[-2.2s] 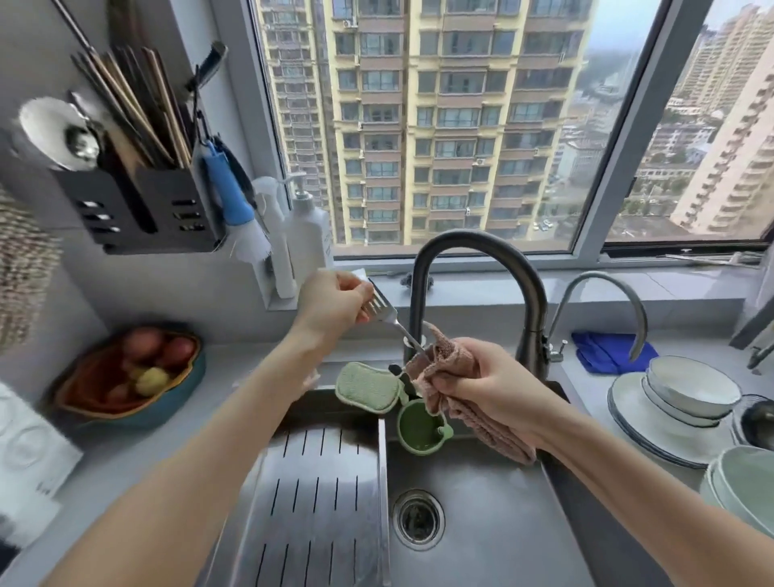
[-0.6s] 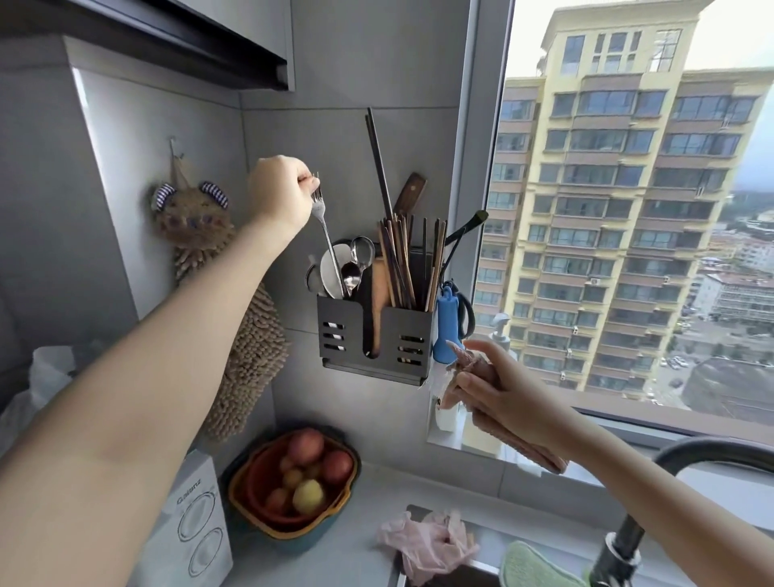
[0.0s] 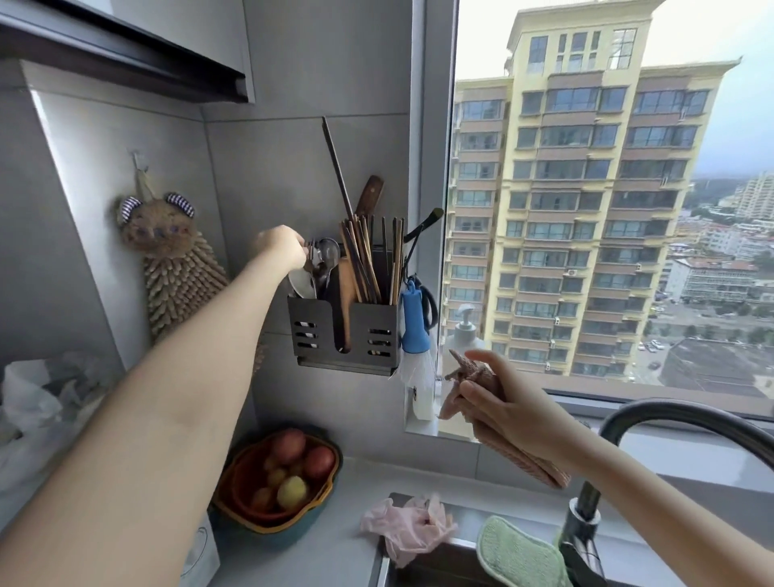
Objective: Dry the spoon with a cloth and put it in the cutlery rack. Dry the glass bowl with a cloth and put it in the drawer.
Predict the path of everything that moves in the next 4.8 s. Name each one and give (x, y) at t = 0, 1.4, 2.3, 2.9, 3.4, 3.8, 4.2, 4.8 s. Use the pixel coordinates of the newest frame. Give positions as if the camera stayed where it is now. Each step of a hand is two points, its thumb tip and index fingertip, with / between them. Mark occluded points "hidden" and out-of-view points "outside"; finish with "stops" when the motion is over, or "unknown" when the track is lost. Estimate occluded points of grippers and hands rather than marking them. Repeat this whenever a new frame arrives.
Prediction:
dusty pink knitted cloth: (481, 399) hidden hidden outside outside outside outside outside
left hand: (305, 246)/(304, 239) outside outside outside outside outside outside outside

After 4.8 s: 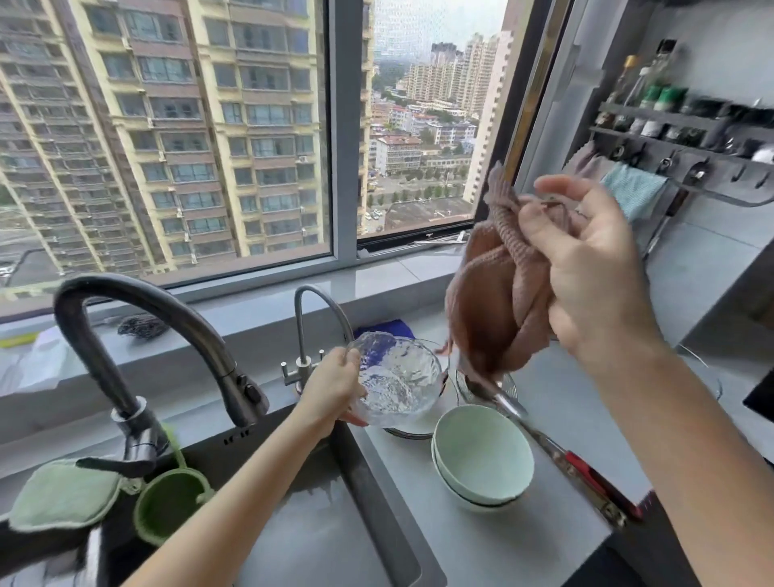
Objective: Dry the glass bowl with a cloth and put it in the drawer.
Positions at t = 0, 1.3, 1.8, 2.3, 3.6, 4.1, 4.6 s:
dusty pink knitted cloth: (498, 290) (493, 388) (479, 361) (471, 371) (427, 372) (490, 487) outside
clear textured glass bowl: (394, 379) (422, 409) (451, 404) (430, 332) (415, 425) (491, 489) outside
left hand: (358, 345)/(363, 358) (390, 411)/(404, 415) (409, 396)/(422, 393) (380, 332)/(389, 342) (388, 363)/(408, 382) (483, 409)/(496, 448) (725, 551)/outside
right hand: (519, 206)/(535, 187) (515, 356)/(484, 357) (483, 322)/(448, 311) (493, 341)/(467, 332) (411, 454)/(409, 374) (471, 517)/(439, 488) outside

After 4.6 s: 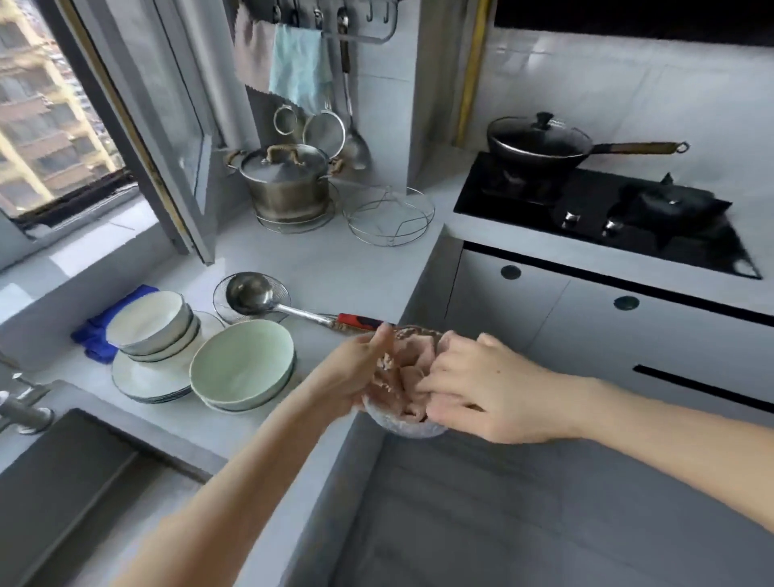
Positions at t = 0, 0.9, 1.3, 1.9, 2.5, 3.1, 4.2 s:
dusty pink knitted cloth: (406, 373) outside outside outside outside outside outside
clear textured glass bowl: (408, 385) outside outside outside outside outside outside
grey drawer with wire dish rack: hidden outside outside outside outside (754, 406) (771, 488)
left hand: (390, 323)/(407, 350) outside outside outside outside (743, 404)/(744, 397) (773, 487)/outside
right hand: (428, 406)/(412, 396) outside outside outside outside outside outside

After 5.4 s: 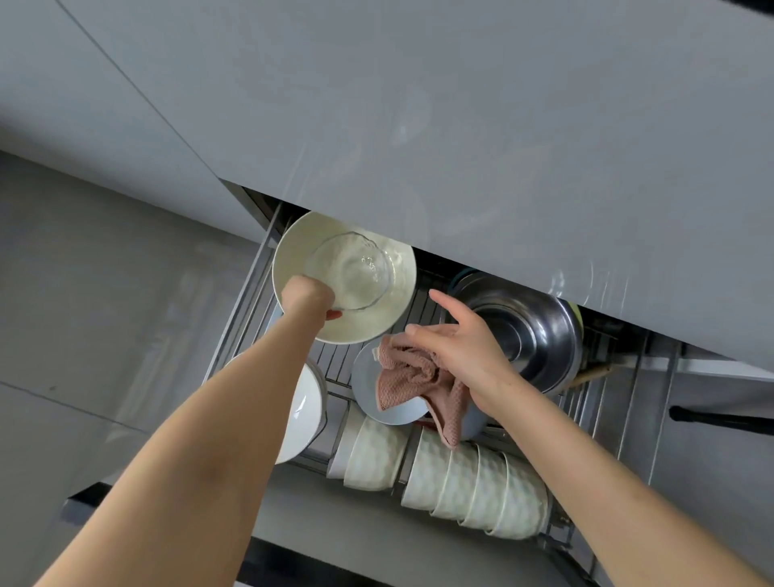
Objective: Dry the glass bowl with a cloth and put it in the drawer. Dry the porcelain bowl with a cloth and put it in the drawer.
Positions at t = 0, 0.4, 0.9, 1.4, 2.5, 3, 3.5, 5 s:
dusty pink knitted cloth: (421, 381) (421, 376) (383, 418) hidden hidden hidden hidden hidden
clear textured glass bowl: (351, 271) (346, 282) (325, 285) hidden hidden hidden hidden hidden
left hand: (323, 296)/(318, 288) (320, 306)/(315, 305) (316, 293)/(325, 319) unknown
right hand: (404, 327)/(427, 286) (403, 322)/(430, 278) (347, 329)/(399, 255) unknown

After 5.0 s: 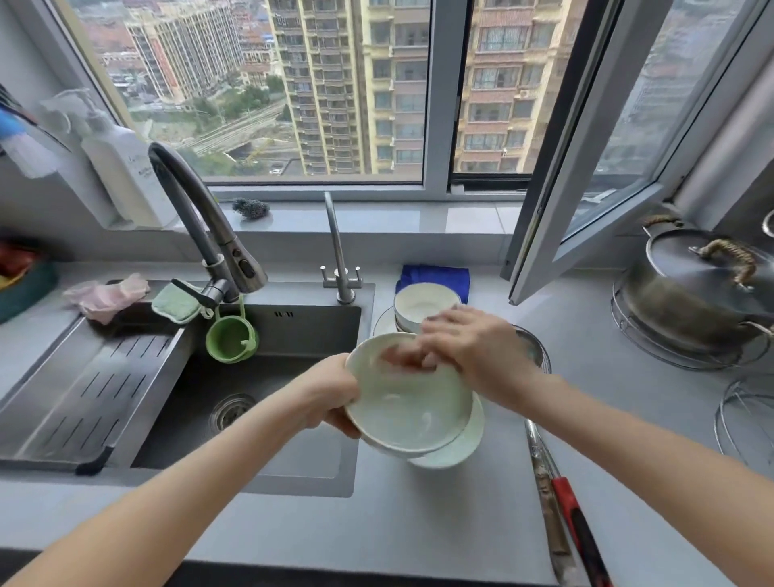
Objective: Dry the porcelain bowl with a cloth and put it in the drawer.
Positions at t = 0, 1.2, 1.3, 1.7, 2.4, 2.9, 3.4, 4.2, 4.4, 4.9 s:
dusty pink knitted cloth: (411, 356) (381, 412) (376, 415) (374, 430) (390, 354) (440, 274) (450, 351) (478, 311) (472, 344) (453, 290)
pale green porcelain bowl: (409, 395) (403, 408) (397, 413) (390, 446) (368, 365) (409, 340) (401, 319) (435, 348) (423, 374) (397, 417)
left hand: (348, 398)/(381, 383) (371, 355)/(399, 383) (373, 364)/(399, 389) (372, 381)/(397, 399) (377, 399)/(402, 378) (366, 382)/(389, 368) (393, 372)/(395, 346) (402, 361)/(414, 321) (394, 363)/(406, 328) (372, 367)/(399, 388)
right hand: (433, 343)/(423, 359) (366, 444)/(367, 392) (356, 447)/(353, 394) (388, 429)/(380, 427) (393, 386)/(377, 351) (440, 260)/(422, 297) (462, 326)/(454, 311) (450, 324)/(468, 319) (435, 356)/(460, 358) (424, 304)/(453, 285)

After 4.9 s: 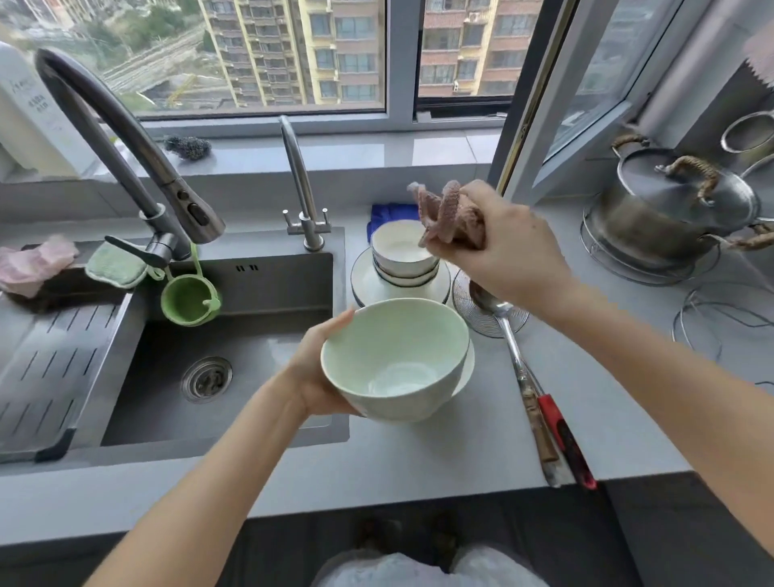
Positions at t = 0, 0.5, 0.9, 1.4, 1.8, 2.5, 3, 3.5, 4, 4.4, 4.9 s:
dusty pink knitted cloth: (450, 215) (415, 396) (428, 408) (656, 433) outside hidden hidden hidden hidden outside outside
pale green porcelain bowl: (395, 358) (426, 394) (423, 419) (509, 396) outside hidden hidden hidden outside outside outside
left hand: (361, 311)/(392, 329) (397, 330)/(426, 358) (407, 352)/(433, 377) (479, 375)/(495, 383) outside unknown
right hand: (419, 233)/(449, 211) (408, 429)/(372, 394) (415, 464)/(409, 434) (672, 455)/(691, 407) outside unknown

